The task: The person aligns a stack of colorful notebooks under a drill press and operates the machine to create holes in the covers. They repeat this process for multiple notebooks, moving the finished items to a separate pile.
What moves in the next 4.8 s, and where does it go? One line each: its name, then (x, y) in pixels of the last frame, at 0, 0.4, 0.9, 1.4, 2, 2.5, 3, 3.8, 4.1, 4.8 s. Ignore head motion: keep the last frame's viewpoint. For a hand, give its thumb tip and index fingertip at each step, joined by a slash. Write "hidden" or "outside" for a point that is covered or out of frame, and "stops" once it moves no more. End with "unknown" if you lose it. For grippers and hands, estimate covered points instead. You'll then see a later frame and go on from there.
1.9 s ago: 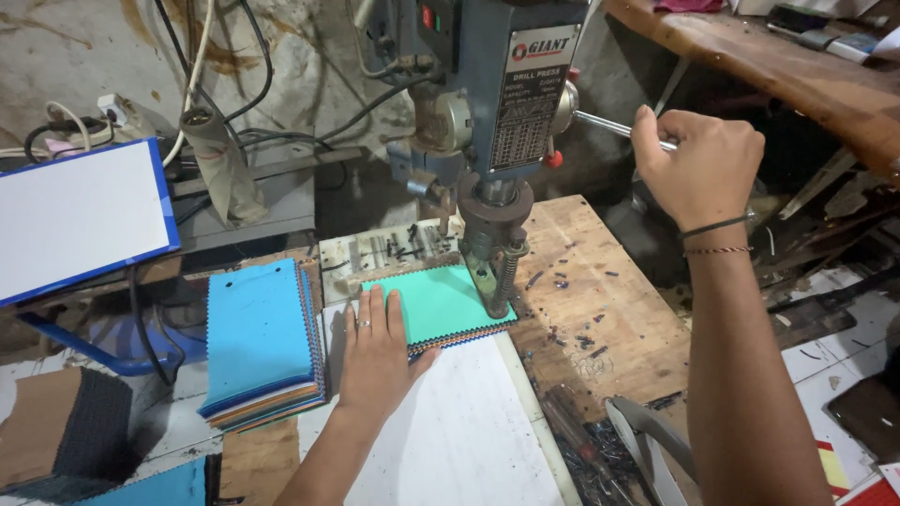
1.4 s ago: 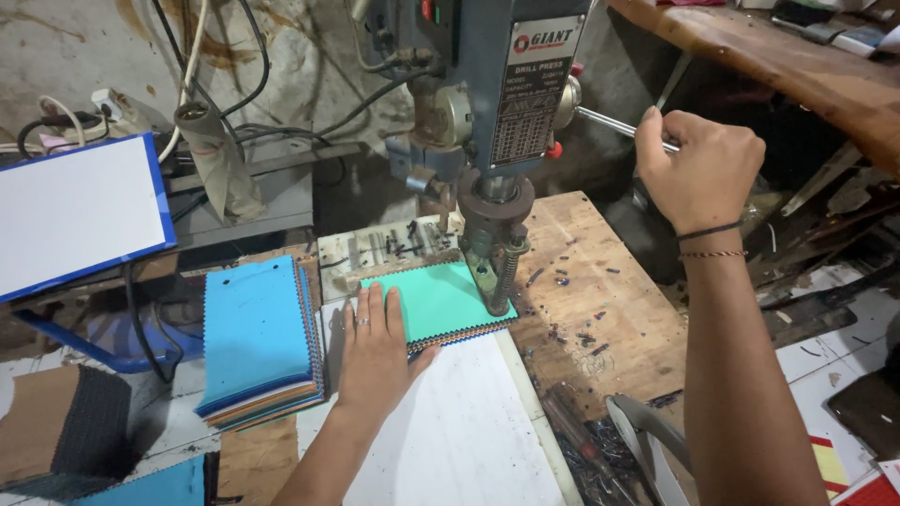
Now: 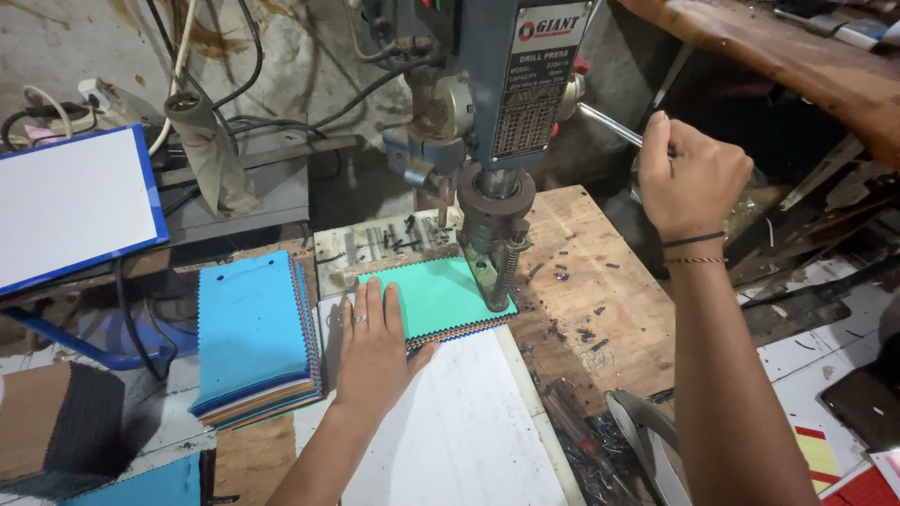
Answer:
drill press feed lever with red knobs: (610, 124) (611, 126) (609, 128) (609, 130) (609, 130) (606, 134) (604, 134) (602, 140) stops
right hand: (665, 116)/(671, 174) (664, 117)/(648, 168) (664, 119)/(642, 163) (661, 124)/(639, 173) (641, 145)/(648, 187) (651, 138)/(651, 193) (650, 138)/(658, 193) (646, 139)/(648, 197) (646, 140)/(647, 198) (642, 142)/(633, 203)

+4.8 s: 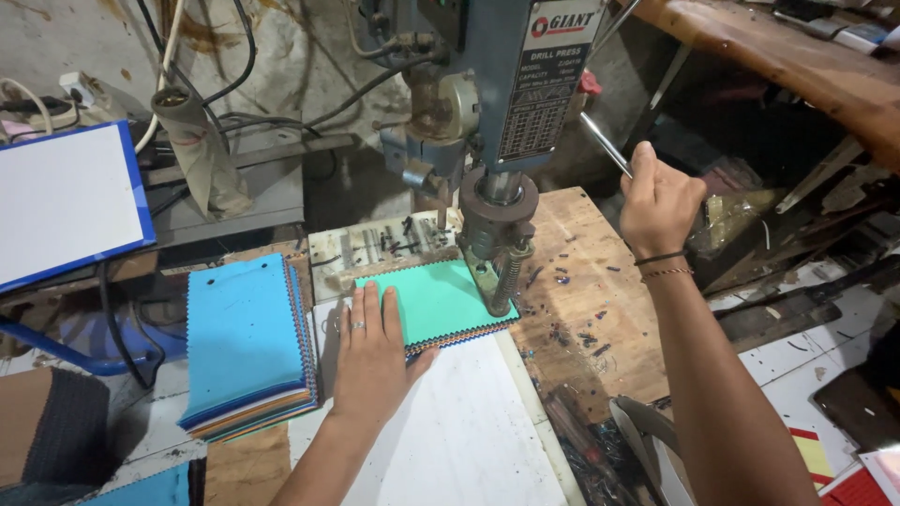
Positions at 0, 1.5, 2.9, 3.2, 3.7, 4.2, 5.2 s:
right hand: (649, 144)/(639, 207) (617, 172)/(636, 203) (596, 173)/(586, 174) (597, 171)/(586, 182) (595, 173)/(583, 188) stops

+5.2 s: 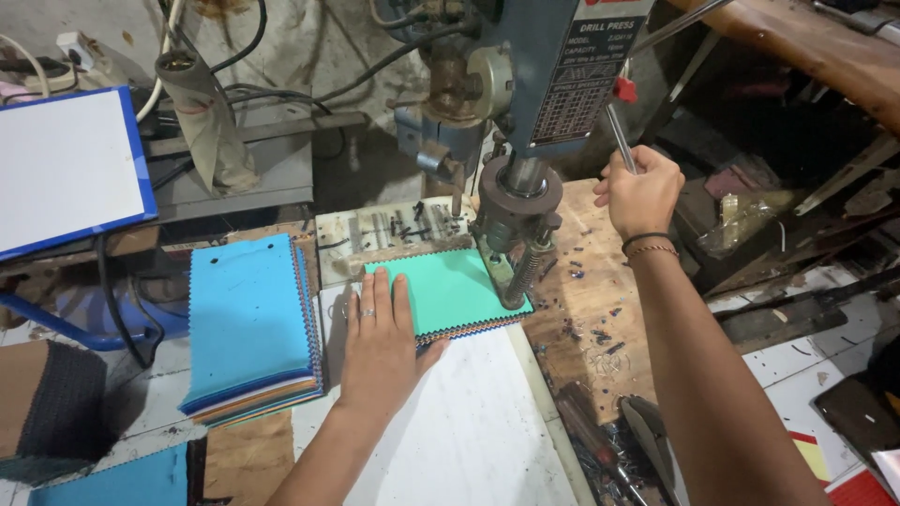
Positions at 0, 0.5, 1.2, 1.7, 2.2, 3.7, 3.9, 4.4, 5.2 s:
drill press feed lever with red knobs: (620, 138) (618, 138) (617, 141) (616, 141) (614, 139) (659, 126) (687, 57) (642, 47) (646, 63)
left hand: (446, 347)/(399, 283) (449, 345)/(399, 282) (449, 338)/(400, 277) (450, 339)/(400, 277) (450, 338)/(399, 275) (448, 338)/(398, 276) (447, 338)/(397, 276) (442, 339)/(394, 276) (397, 324)/(409, 287)
right hand: (616, 161)/(603, 172) (612, 155)/(600, 170) (610, 146)/(596, 174) (608, 141)/(594, 174) (605, 137)/(594, 175) (672, 146)/(676, 165) (750, 28)/(764, 22) (642, 30)/(646, 20) (640, 390)/(625, 359)

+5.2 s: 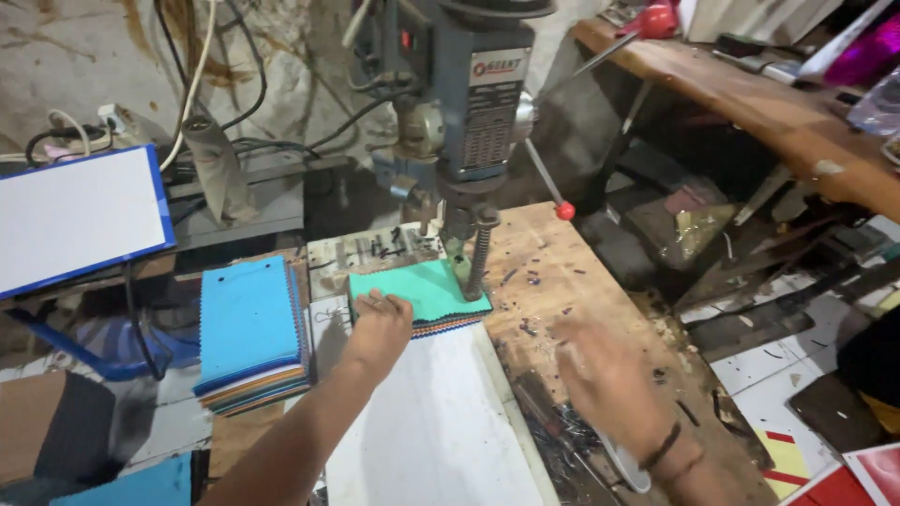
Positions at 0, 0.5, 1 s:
green-topped stack of fabric swatches: (419, 295) (414, 393) (415, 454)
wooden-handled hand tool: (544, 408) (541, 414) (564, 372)
left hand: (380, 333)/(389, 299) (409, 445)/(403, 421) (451, 395)/(414, 360)
right hand: (562, 356)/(549, 332) (540, 433)/(539, 392) (563, 413)/(566, 354)

